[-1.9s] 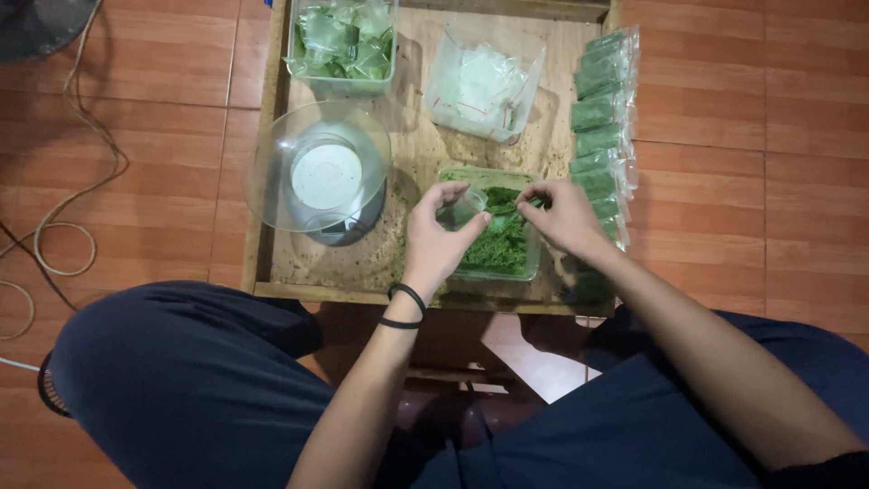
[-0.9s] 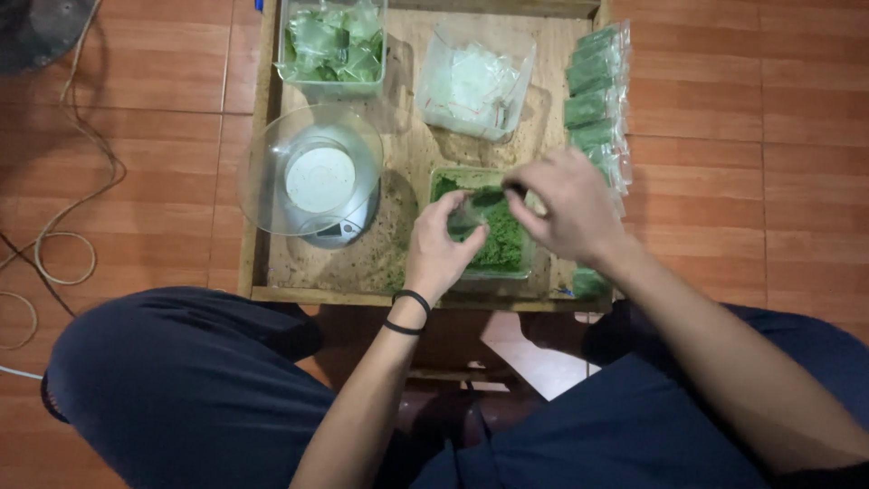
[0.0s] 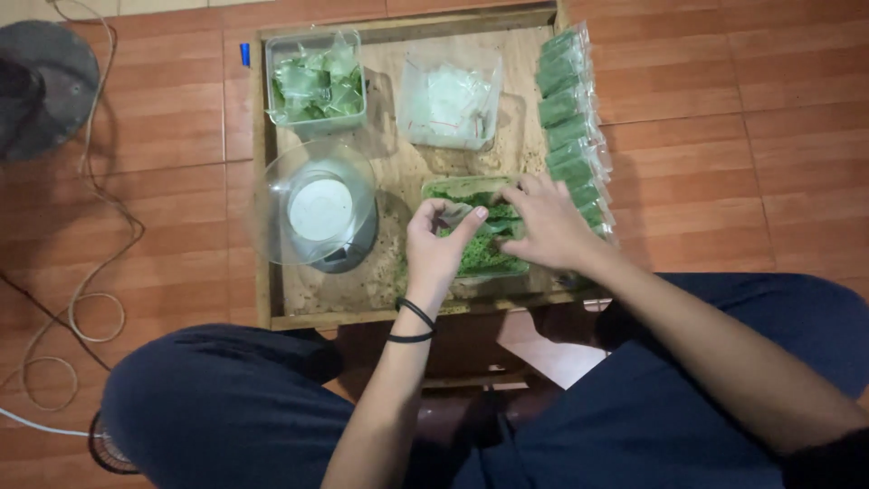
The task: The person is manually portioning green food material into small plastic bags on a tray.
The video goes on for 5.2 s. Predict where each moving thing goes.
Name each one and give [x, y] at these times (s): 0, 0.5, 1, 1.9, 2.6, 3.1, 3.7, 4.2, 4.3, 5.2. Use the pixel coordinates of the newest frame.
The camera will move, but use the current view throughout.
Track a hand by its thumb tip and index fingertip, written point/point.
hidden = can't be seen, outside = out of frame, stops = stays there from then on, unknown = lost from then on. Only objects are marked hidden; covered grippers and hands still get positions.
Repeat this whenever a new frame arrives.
small clear zip bag: [458, 215] [493, 214] [496, 223] [485, 223] [500, 221] [496, 223] [497, 224] [494, 224] [493, 219] [482, 222]
left hand: [482, 212]/[461, 210] [499, 253]/[482, 240] [493, 246]/[483, 241] [496, 249]/[477, 254] [470, 259]/[486, 193] [473, 263]/[477, 193] [475, 264]/[478, 195] [475, 250]/[463, 196] [474, 239]/[461, 222] [495, 249]/[482, 253]
right hand: [494, 237]/[502, 200] [500, 242]/[511, 223] [493, 240]/[496, 217] [496, 230]/[498, 211] [510, 229]/[496, 210] [504, 232]/[494, 211] [503, 235]/[493, 214] [497, 234]/[497, 215] [497, 230]/[499, 213] [496, 218]/[480, 214]

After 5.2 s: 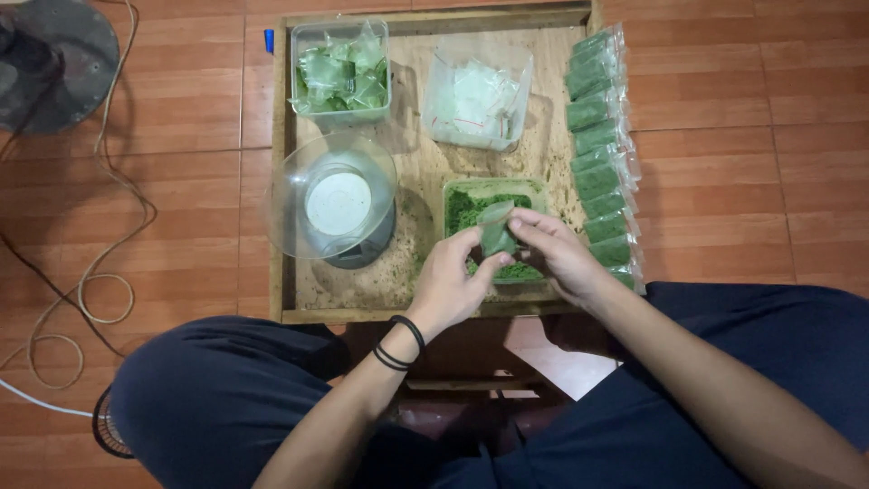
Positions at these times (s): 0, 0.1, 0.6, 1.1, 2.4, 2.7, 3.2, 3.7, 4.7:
left hand: [509, 257]/[495, 260] [507, 259]/[496, 265] [493, 246]/[481, 260] [490, 241]/[488, 258] [505, 266]/[495, 269] [514, 280]/[497, 261] [510, 258]/[507, 257] [513, 256]/[501, 256] [502, 240]/[487, 237]
right hand: [510, 225]/[494, 220] [501, 234]/[493, 225] [493, 242]/[499, 220] [502, 229]/[503, 220] [494, 237]/[493, 220] [498, 233]/[497, 219] [503, 228]/[505, 211] [501, 237]/[500, 222] [506, 232]/[508, 213]

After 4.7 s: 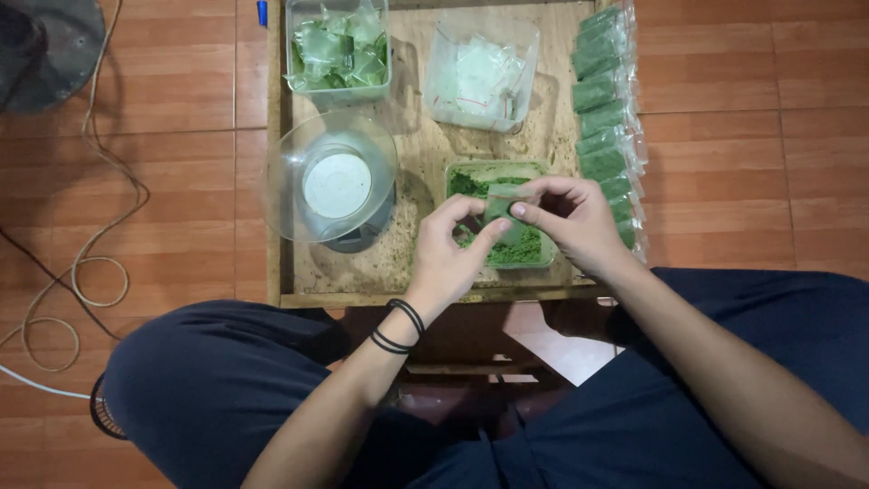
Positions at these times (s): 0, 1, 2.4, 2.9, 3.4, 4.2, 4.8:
small clear zip bag: [505, 213] [494, 239] hidden [596, 105] stops
small clear zip bag: hidden hidden hidden hidden [513, 98] [498, 231] [517, 214]
left hand: [508, 221]/[492, 218] [491, 218]/[492, 213] [496, 248]/[501, 246] [485, 263]/[492, 258] [486, 227]/[466, 183] [493, 234]/[484, 229] [501, 229]/[499, 216]
right hand: [511, 213]/[514, 193] [502, 222]/[501, 205] [538, 69]/[547, 69] [481, 94]/[496, 60] [502, 88]/[508, 94] [512, 229]/[503, 231] [507, 235]/[510, 201]

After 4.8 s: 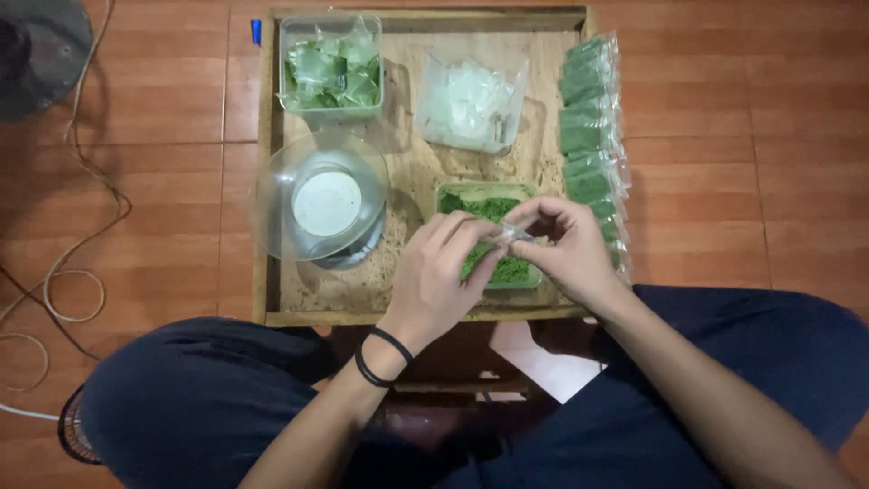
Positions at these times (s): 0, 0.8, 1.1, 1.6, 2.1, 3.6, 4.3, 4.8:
small clear zip bag: [513, 235] [505, 231] [506, 234] [503, 226] [495, 231] [483, 240] [479, 215] [482, 235]
left hand: [498, 250]/[497, 237] [488, 245]/[481, 239] [491, 246]/[480, 239] [482, 230]/[475, 231] [511, 252]/[475, 183] [477, 258]/[483, 202] [450, 228]/[444, 191] [479, 230]/[466, 215]
right hand: [502, 255]/[505, 221] [493, 260]/[491, 214] [488, 258]/[489, 214] [519, 215]/[519, 195] [514, 211]/[509, 196] [494, 236]/[493, 230] [507, 218]/[507, 215] [498, 246]/[496, 240]

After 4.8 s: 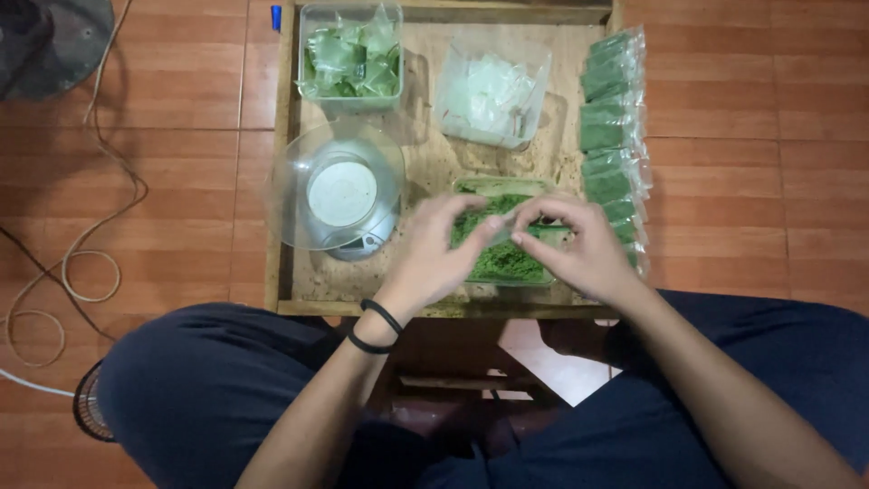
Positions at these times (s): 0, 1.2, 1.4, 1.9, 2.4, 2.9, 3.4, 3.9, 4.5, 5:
small clear zip bag: [500, 225] [503, 216] [495, 212] [497, 212] [493, 213] [490, 230] [497, 231] [498, 237] [483, 226] [481, 223]
green plastic spoon: hidden [541, 217] [545, 218] [537, 226] [526, 234] [556, 205] [553, 209] [530, 221] [535, 237] [543, 227]
left hand: [497, 220]/[484, 205] [513, 229]/[502, 216] [500, 220]/[496, 207] [503, 221]/[495, 205] [510, 223]/[494, 202] [507, 246]/[494, 206] [511, 244]/[502, 204] [518, 252]/[507, 219] [498, 238]/[488, 208] [496, 237]/[486, 208]
right hand: [516, 237]/[514, 231] [549, 218]/[550, 212] [562, 210]/[563, 208] [546, 227]/[542, 223] [533, 234]/[529, 233] [571, 205]/[567, 201] [563, 209]/[558, 205] [537, 210]/[530, 205] [555, 231]/[555, 229] [537, 235]/[534, 232]

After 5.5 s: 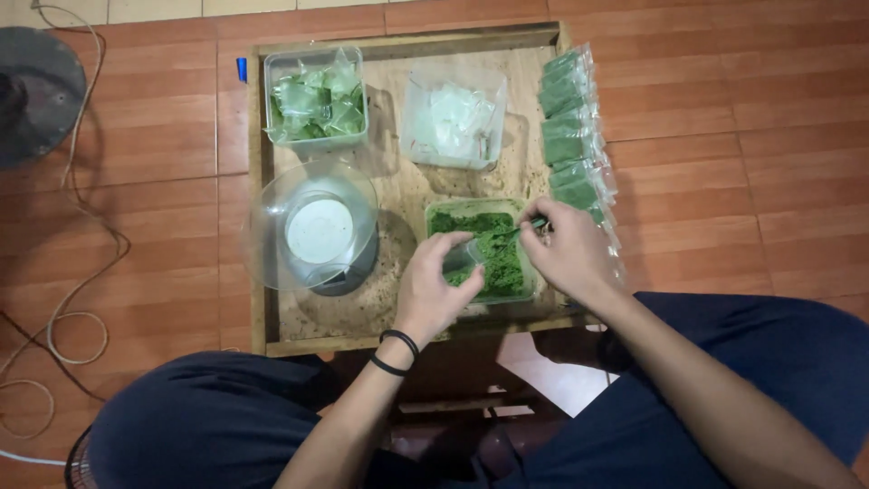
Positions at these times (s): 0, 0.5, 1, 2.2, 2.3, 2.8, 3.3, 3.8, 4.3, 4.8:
small clear zip bag: [463, 258] [463, 260] [461, 258] [476, 235] [480, 231] [486, 235] [487, 239] [491, 248] [485, 232] [484, 232]
green plastic spoon: [521, 228] [488, 252] [526, 220] hidden hidden hidden hidden hidden hidden hidden
left hand: [480, 274]/[470, 239] [483, 277]/[473, 242] [477, 266]/[467, 236] [488, 262]/[468, 245] [484, 262]/[471, 253] [487, 261]/[476, 257] [491, 270]/[476, 268] [507, 285]/[493, 261] [487, 256]/[479, 259] [482, 252]/[473, 251]
right hand: [525, 230]/[521, 226] [491, 253]/[488, 241] [532, 210]/[529, 204] [485, 257]/[488, 239] [487, 249]/[495, 233] [484, 254]/[492, 237] [485, 247]/[486, 238] [487, 251]/[489, 228] [492, 246]/[496, 219] [490, 242]/[496, 212]

